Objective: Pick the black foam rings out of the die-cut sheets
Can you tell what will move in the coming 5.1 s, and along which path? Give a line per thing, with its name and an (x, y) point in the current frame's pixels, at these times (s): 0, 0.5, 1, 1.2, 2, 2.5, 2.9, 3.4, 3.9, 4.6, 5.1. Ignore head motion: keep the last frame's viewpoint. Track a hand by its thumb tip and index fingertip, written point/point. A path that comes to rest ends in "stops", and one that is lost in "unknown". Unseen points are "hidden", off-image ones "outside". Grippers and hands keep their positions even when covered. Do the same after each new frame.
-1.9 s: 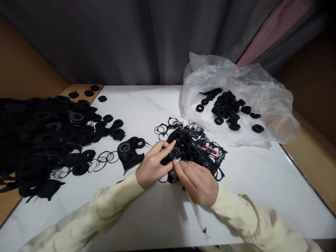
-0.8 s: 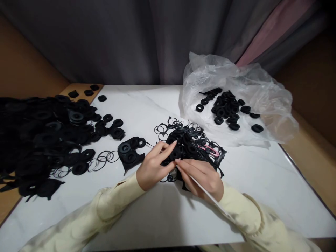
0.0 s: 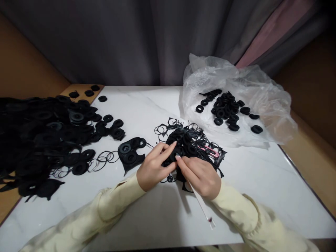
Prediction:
white craft knife: (197, 196) (196, 190) (202, 188) (202, 188) (212, 183) (209, 160) (204, 158) (212, 162) (203, 184) (214, 178) (212, 161)
left hand: (173, 158)/(180, 142) (173, 157)/(175, 141) (173, 157)/(177, 153) (173, 157)/(178, 152) (171, 155)/(177, 143) (171, 157)/(177, 147) (170, 156)/(177, 147) (174, 157)/(178, 147) (175, 159)/(179, 148) stops
right hand: (184, 170)/(176, 160) (186, 169)/(176, 158) (185, 163)/(178, 156) (183, 165)/(174, 158) (187, 168)/(177, 166) (186, 160)/(182, 160) (186, 158)/(183, 160) (188, 157)/(183, 156) (191, 162)/(183, 150) (190, 161)/(182, 154) (190, 153)/(184, 154)

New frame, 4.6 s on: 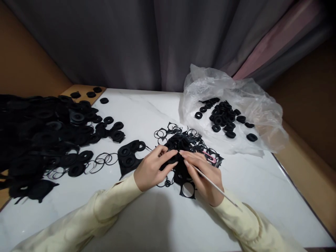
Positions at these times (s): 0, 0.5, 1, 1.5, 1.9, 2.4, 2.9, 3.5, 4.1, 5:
white craft knife: (212, 183) (211, 167) (208, 186) (204, 199) (209, 183) (199, 193) (204, 171) (203, 156) (204, 160) (211, 153)
left hand: (174, 162)/(179, 153) (174, 161)/(178, 155) (172, 161)/(177, 155) (172, 161)/(178, 155) (174, 162)/(177, 155) (170, 162)/(172, 151) (173, 165)/(176, 156) (175, 165)/(175, 160) (174, 164)/(180, 155) (176, 168)/(182, 160)
right hand: (190, 166)/(182, 158) (189, 158)/(184, 158) (186, 169)/(176, 168) (182, 171)/(176, 170) (187, 168)/(179, 165) (181, 169)/(174, 162) (181, 164)/(174, 163) (184, 160)/(181, 163) (184, 168)/(181, 171) (193, 163)/(188, 167)

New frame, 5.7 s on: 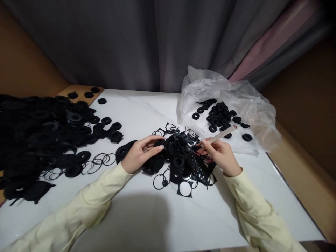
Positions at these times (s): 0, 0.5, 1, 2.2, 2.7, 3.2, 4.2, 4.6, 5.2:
white craft knife: (218, 137) (212, 144) (204, 167) (217, 122) (171, 35) outside (208, 171) (229, 174) (221, 174)
black die-cut foam sheet: (162, 148) (151, 137) (150, 144) (173, 110) (128, 23) outside (181, 154) (183, 158) (181, 156)
left hand: (164, 147)/(164, 140) (154, 120)/(159, 121) (153, 127)/(157, 133) (155, 120)/(158, 117) (97, 30)/outside unknown
right hand: (201, 141)/(199, 146) (199, 144)/(197, 152) (185, 153)/(175, 146) (194, 110)/(213, 113) (157, 30)/(173, 26) outside (196, 159)/(202, 165) (214, 159)/(205, 160) (194, 165)/(198, 171)

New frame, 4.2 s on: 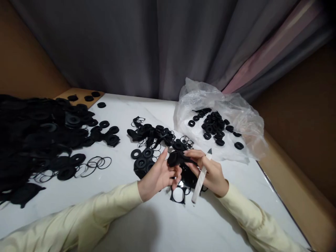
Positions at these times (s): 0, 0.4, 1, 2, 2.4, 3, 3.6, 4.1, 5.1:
white craft knife: (202, 177) (220, 180) (214, 180) (213, 185) (213, 187) (198, 206) (203, 200) (204, 195) (201, 200)
left hand: (168, 148)/(179, 167) (182, 163)/(180, 165) (182, 166)/(182, 164) (183, 166)/(180, 165) (182, 168)/(179, 167) (181, 169)/(176, 170) (183, 168)/(180, 167) (184, 168)/(180, 167) (182, 172)/(179, 172)
right hand: (191, 165)/(196, 171) (207, 165)/(199, 166) (189, 171)/(192, 177) (189, 173)/(186, 175) (190, 174)/(185, 176) (187, 180)/(180, 171) (191, 174)/(186, 164) (191, 170)/(185, 156) (189, 173)/(181, 165)

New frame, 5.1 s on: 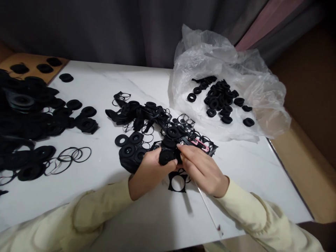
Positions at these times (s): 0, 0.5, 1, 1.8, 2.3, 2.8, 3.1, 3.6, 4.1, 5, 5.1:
white craft knife: (204, 200) (220, 161) (226, 159) (230, 169) (231, 177) (227, 192) (216, 203) (214, 198) (216, 197) (200, 204) (200, 204)
black die-cut foam sheet: (169, 153) (170, 152) (174, 153) (177, 153) (176, 151) (175, 150) (175, 150) (174, 150) (174, 150) (172, 144) (172, 144)
left hand: (178, 162)/(174, 161) (182, 159)/(177, 159) (181, 166)/(184, 162) (187, 168)/(189, 171) (186, 166)/(178, 180) (182, 164)/(177, 175) (178, 160)/(172, 174) (181, 151)/(177, 173) (180, 150)/(175, 175) (178, 148)/(175, 171) (177, 147)/(176, 170)
right hand: (187, 164)/(175, 154) (198, 146)/(195, 149) (192, 154)/(195, 162) (192, 166)/(194, 168) (193, 163)/(189, 171) (191, 171)/(186, 173) (185, 172)/(183, 170) (186, 171)/(182, 172) (185, 172)/(182, 173) (179, 169)/(177, 166) (179, 168)/(178, 165)

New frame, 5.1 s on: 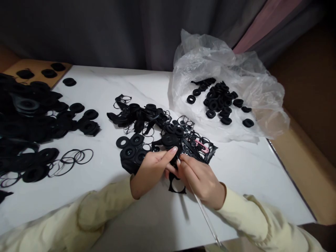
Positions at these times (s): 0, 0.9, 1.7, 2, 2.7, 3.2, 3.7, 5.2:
white craft knife: (200, 204) (203, 198) (219, 174) (221, 163) (218, 181) (211, 195) (207, 194) (225, 163)
left hand: (177, 148)/(176, 171) (178, 149)/(173, 167) (177, 149)/(173, 165) (177, 148)/(175, 163) (178, 149)/(172, 167) (178, 150)/(172, 170) (178, 151)/(175, 168) (177, 149)/(170, 152)
right hand: (179, 169)/(178, 166) (182, 165)/(182, 168) (191, 154)/(189, 161) (189, 154)/(189, 159) (187, 167)/(184, 165) (189, 168)/(180, 160) (185, 164)/(177, 149) (194, 147)/(190, 140)

